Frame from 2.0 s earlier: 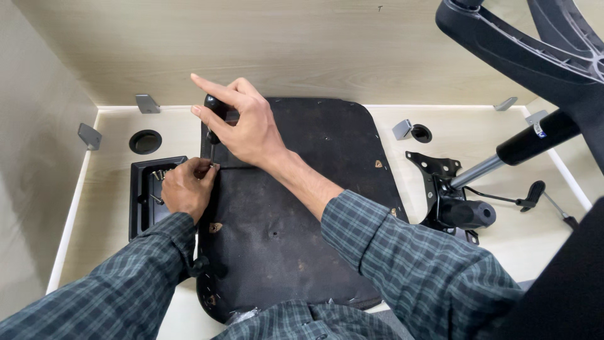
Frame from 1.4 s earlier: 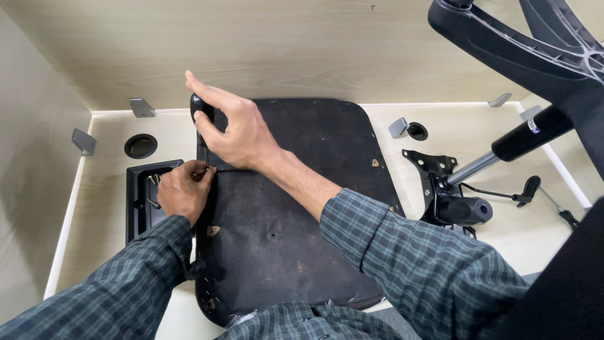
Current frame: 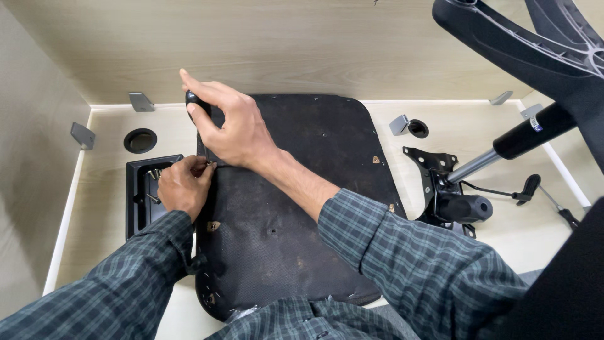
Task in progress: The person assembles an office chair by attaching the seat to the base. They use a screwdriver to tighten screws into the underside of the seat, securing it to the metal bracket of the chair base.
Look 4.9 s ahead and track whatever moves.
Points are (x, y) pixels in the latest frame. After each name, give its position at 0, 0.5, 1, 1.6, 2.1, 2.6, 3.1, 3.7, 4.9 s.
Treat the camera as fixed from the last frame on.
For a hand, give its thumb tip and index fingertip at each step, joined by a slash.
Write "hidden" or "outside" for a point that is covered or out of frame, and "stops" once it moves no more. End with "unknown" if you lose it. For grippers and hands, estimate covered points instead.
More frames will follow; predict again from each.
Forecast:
right hand: (178, 115)/(170, 78) (176, 113)/(167, 79) (183, 119)/(179, 88) (187, 112)/(185, 77) (187, 115)/(186, 71) (187, 114)/(183, 72) (175, 117)/(172, 81) (190, 111)/(184, 72) (186, 107)/(182, 67)

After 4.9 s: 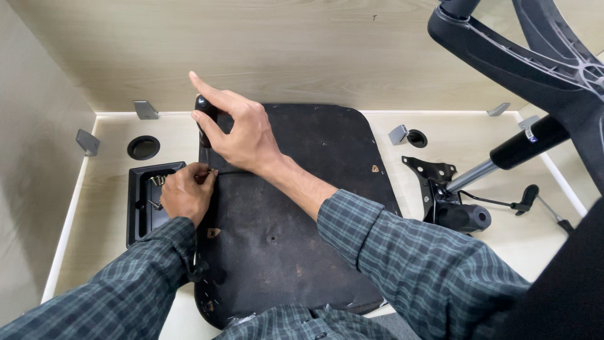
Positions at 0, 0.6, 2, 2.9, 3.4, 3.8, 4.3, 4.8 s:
black-handled screwdriver: (206, 115) (204, 117) (206, 115) (276, 121) (254, 199) (253, 197) (260, 204) (261, 208)
right hand: (194, 115)/(191, 77) (192, 113)/(185, 84) (189, 111)/(186, 77) (254, 94)/(254, 82) (234, 199)/(223, 170) (232, 201)/(223, 168) (224, 176)/(221, 171) (224, 182)/(221, 163)

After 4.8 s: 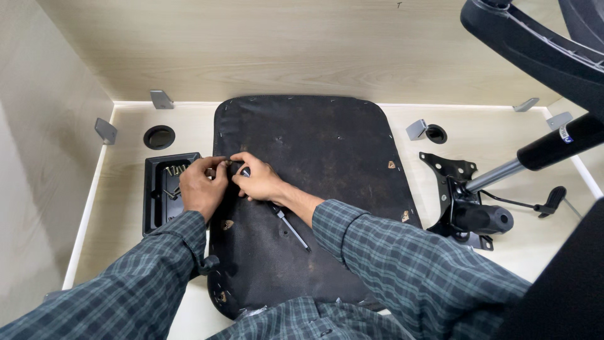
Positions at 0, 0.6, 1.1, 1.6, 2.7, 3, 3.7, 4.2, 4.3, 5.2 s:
black-handled screwdriver: (272, 203) (272, 205) (273, 205) (274, 205) (274, 204) (274, 204) (258, 199) (268, 205) (268, 205) (234, 122)
left hand: (224, 163)/(222, 159) (228, 165)/(220, 160) (230, 171)/(221, 161) (230, 168)/(212, 150) (230, 168)/(210, 142) (230, 169)/(212, 143) (231, 163)/(224, 155) stops
right hand: (235, 177)/(233, 157) (236, 185)/(233, 157) (237, 185)/(239, 154) (238, 187)/(237, 156) (238, 188)/(237, 156) (238, 189)/(237, 158) (247, 201)/(238, 170) (242, 197)/(239, 162) (242, 197)/(240, 162) (218, 125)/(223, 105)

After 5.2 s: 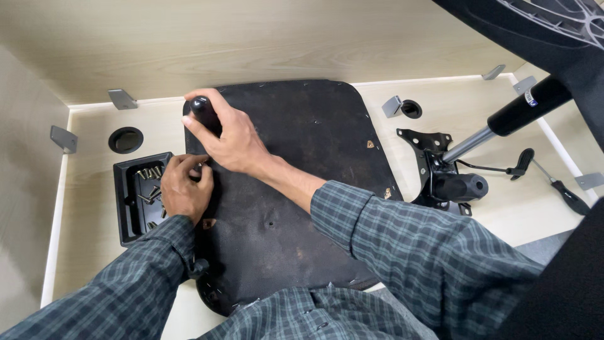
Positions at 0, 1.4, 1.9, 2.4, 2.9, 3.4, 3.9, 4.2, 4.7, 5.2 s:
black-handled screwdriver: (207, 120) (191, 126) (185, 127) (178, 130) (179, 126) (184, 126) (194, 119) (197, 120) (186, 134) (187, 124)
right hand: (189, 124)/(192, 102) (171, 129)/(184, 99) (165, 141)/(200, 129) (156, 139)/(174, 124) (181, 140)/(180, 119) (172, 141)/(190, 129) (188, 135)/(193, 121) (189, 135)/(195, 127) (174, 149)/(197, 140) (181, 139)/(181, 129)

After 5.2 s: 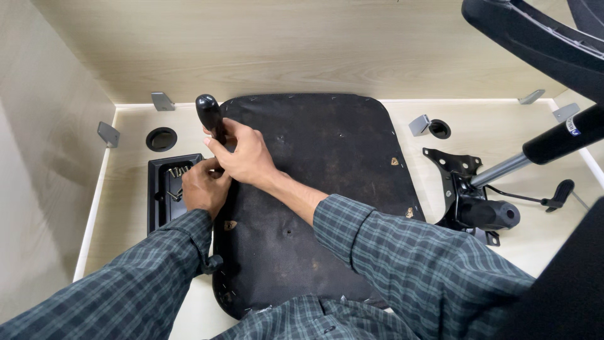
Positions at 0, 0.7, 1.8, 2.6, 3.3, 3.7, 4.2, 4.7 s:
black-handled screwdriver: (215, 126) (220, 122) (219, 120) (223, 112) (219, 127) (217, 125) (219, 125) (215, 128)
right hand: (208, 139)/(209, 130) (210, 137)/(213, 128) (210, 134)/(217, 126) (216, 124)/(222, 115) (210, 140)/(223, 132) (210, 138)/(214, 127) (208, 134)/(215, 128) (209, 139)/(215, 133)

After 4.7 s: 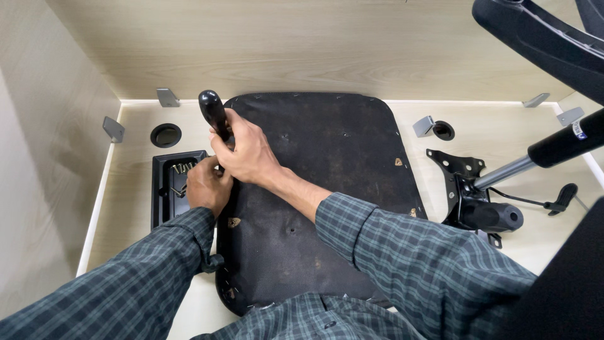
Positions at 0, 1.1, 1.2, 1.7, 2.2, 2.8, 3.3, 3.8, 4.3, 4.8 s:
black-handled screwdriver: (219, 125) (252, 119) (256, 151) (250, 166) (252, 167) (253, 166) (253, 167) (256, 167) (259, 114) (251, 120)
left hand: (232, 167)/(225, 159) (235, 162)/(227, 161) (232, 161)/(224, 154) (234, 162)/(221, 150) (232, 160)/(222, 149) (231, 160)/(217, 145) (234, 159)/(218, 149) (233, 165)/(226, 155) (234, 164)/(230, 160) (233, 163)/(227, 161)
right hand: (213, 136)/(219, 130) (233, 110)/(242, 127) (232, 143)/(241, 158) (230, 168)/(234, 171) (232, 169)/(233, 162) (234, 168)/(232, 166) (233, 170)/(236, 171) (234, 166)/(233, 169) (235, 105)/(256, 126) (232, 114)/(242, 123)

